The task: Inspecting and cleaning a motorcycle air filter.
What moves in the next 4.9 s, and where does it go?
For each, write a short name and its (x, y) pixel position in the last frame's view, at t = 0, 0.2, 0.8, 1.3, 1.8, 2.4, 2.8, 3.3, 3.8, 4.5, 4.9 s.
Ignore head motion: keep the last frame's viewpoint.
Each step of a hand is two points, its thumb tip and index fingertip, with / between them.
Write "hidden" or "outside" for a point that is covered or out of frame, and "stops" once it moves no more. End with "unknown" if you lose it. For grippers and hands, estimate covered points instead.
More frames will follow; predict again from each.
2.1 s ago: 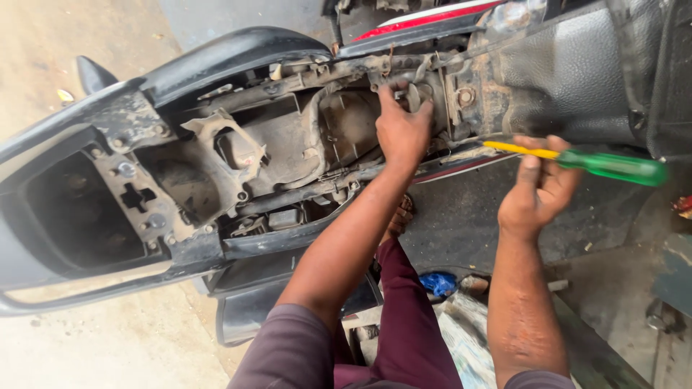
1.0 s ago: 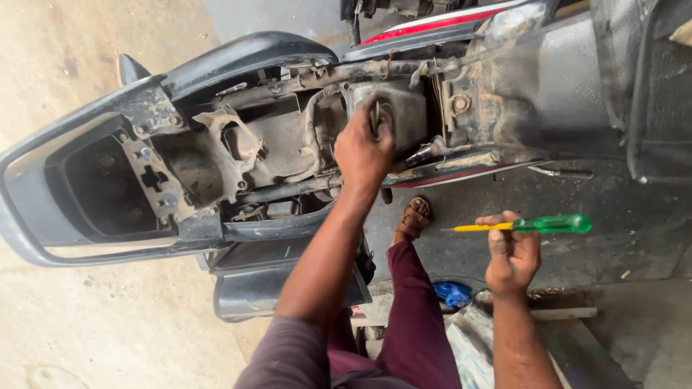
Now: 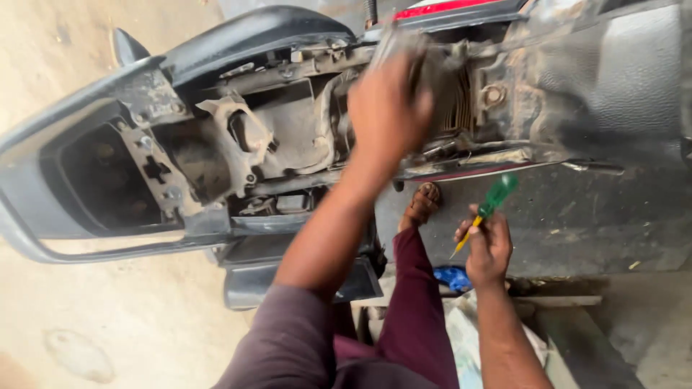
green and yellow screwdriver: (483, 214) (466, 204) (499, 179) (491, 193) (510, 211) (549, 238) (549, 239) (559, 240) (553, 233) (555, 236) (516, 228)
dusty grey air box cover: (416, 67) (414, 28) (321, 145) (319, 151) (318, 164) stops
pleated yellow air filter: (454, 104) (454, 104) (454, 104) (454, 104) (454, 104) (454, 104) (454, 104) (438, 101) (439, 99) stops
left hand: (422, 85)/(418, 60) (429, 49)/(425, 28) (281, 154)/(259, 118) (288, 155)/(269, 121) (453, 147)/(433, 108) (443, 99)/(400, 94) (453, 102)/(415, 92) (428, 106)/(395, 97) (430, 101)/(419, 89) (434, 96)/(400, 97) (437, 108)/(400, 92)
right hand: (474, 231)/(475, 212) (463, 220)/(463, 201) (487, 197)/(493, 180) (481, 207)/(488, 189) (499, 225)/(506, 205) (538, 253)/(545, 232) (541, 249)/(547, 229) (550, 251)/(556, 231) (544, 248)/(550, 228) (547, 247)/(552, 228) (511, 240)/(514, 221)

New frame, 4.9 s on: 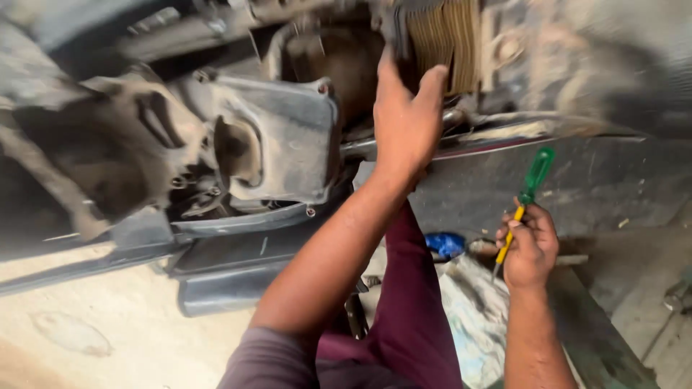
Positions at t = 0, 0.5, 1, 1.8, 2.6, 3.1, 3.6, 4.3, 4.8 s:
green and yellow screwdriver: (521, 210) (506, 260) outside (600, 291) (532, 253) (489, 262) (420, 350) outside (300, 366)
pleated yellow air filter: (438, 48) (440, 50) (445, 55) (445, 53) (406, 68) (561, 281) outside outside outside
left hand: (437, 68)/(387, 43) (442, 84)/(394, 46) (415, 57)/(386, 38) (433, 55)/(404, 53) (381, 69)/(337, 53) (484, 320)/(484, 255) outside outside (296, 381)/(323, 348)
right hand: (515, 225)/(519, 201) (503, 267)/(497, 243) outside (595, 296)/(583, 276) (529, 262)/(516, 248) (485, 281)/(477, 272) (477, 353)/(515, 321) outside outside

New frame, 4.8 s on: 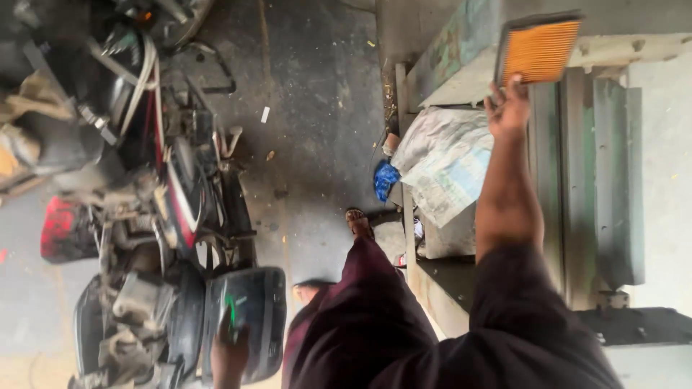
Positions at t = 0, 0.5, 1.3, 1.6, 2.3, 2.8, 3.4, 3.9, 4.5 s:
green and yellow screwdriver: (230, 319) (248, 333) (270, 323) (271, 322) (265, 323) (242, 304) (203, 300) (184, 314) (181, 316)
pleated yellow air filter: (537, 50) (556, 52) (477, 75) (451, 91) (420, 105) (299, 272) (247, 263) (216, 283) (228, 249)
left hand: (246, 324)/(228, 303) (265, 335)/(241, 314) (286, 331)/(264, 316) (290, 341)/(269, 323) (281, 309)/(285, 300) (269, 300)/(251, 263) (233, 285)/(203, 278) (223, 295)/(162, 302) (183, 304)/(194, 289)
right hand: (519, 80)/(519, 72) (543, 74)/(530, 85) (481, 84)/(495, 81) (465, 96)/(478, 80) (441, 138)/(448, 124) (308, 324)/(310, 261) (287, 263)/(277, 237) (260, 288)/(247, 256) (276, 238)/(256, 221)

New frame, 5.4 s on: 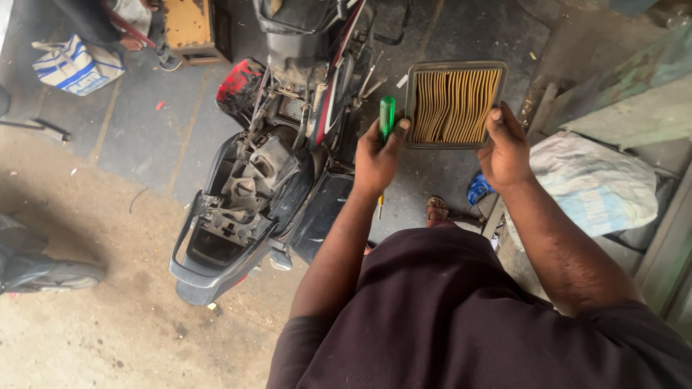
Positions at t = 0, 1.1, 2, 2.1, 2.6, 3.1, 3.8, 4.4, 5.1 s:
green and yellow screwdriver: (386, 138) (403, 132) (407, 127) (404, 127) (401, 127) (374, 126) (399, 150) (464, 176) (375, 266)
pleated yellow air filter: (455, 105) (454, 108) (452, 103) (450, 102) (445, 102) (444, 101) (451, 118) (519, 175) outside
left hand: (406, 124)/(404, 118) (437, 135)/(405, 110) (430, 137)/(399, 96) (430, 137)/(399, 93) (424, 138)/(394, 97) (391, 124)/(381, 100) (425, 130)/(405, 119) (493, 174)/(484, 167) (398, 267)/(401, 256)
right hand: (500, 111)/(479, 100) (500, 114)/(480, 101) (497, 109)/(476, 99) (497, 107)/(475, 96) (489, 108)/(470, 98) (490, 107)/(472, 95) (511, 131)/(525, 101) (546, 195)/(559, 172) outside

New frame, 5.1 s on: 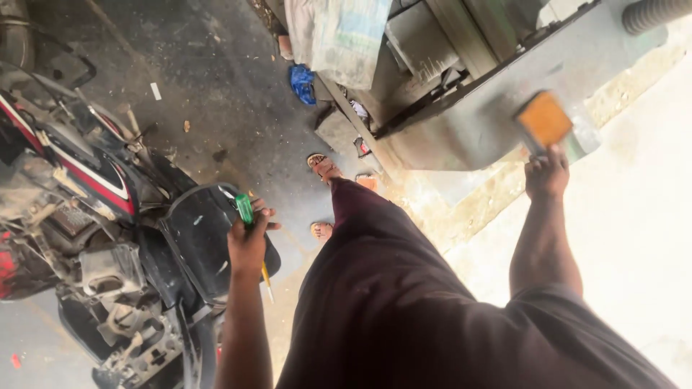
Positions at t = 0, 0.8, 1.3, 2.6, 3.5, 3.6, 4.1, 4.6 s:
green and yellow screwdriver: (252, 232) (259, 249) (260, 267) (148, 166) (77, 134) (74, 118) (97, 9) (99, 30)
pleated yellow air filter: (544, 121) (529, 100) (509, 107) (208, 114) (108, 82) (110, 63) outside outside
left hand: (264, 211)/(261, 201) (274, 239)/(272, 232) (272, 256)/(272, 249) (174, 144)/(97, 135) (87, 104)/(75, 112) (85, 90)/(75, 92) outside (116, 11)/outside
right hand: (552, 145)/(554, 143) (505, 127)/(550, 96) (495, 136)/(537, 96) (262, 82)/(208, 104) (141, 63)/(129, 46) (145, 49)/(134, 31) outside outside

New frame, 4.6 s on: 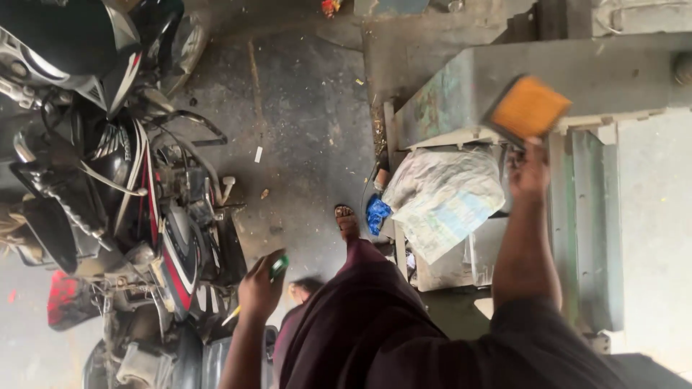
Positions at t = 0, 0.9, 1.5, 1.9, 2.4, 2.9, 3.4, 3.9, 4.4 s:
green and yellow screwdriver: (265, 281) (254, 267) (248, 245) (401, 116) (548, 74) (513, 52) (241, 247) outside outside
pleated yellow air filter: (528, 109) (525, 96) (497, 87) (497, 87) (497, 87) (454, 82) (248, 298) outside outside
left hand: (285, 264)/(282, 250) (270, 253)/(269, 240) (267, 231)/(271, 220) (325, 210)/(302, 170) (291, 221)/(292, 211) (280, 235)/(280, 223) (249, 317)/(230, 304) outside outside
right hand: (527, 134)/(523, 141) (547, 119)/(538, 128) (435, 163)/(437, 142) (428, 172)/(424, 160) (504, 105)/(506, 111) (469, 96)/(476, 101) (277, 273)/(276, 259) outside/(174, 387) outside

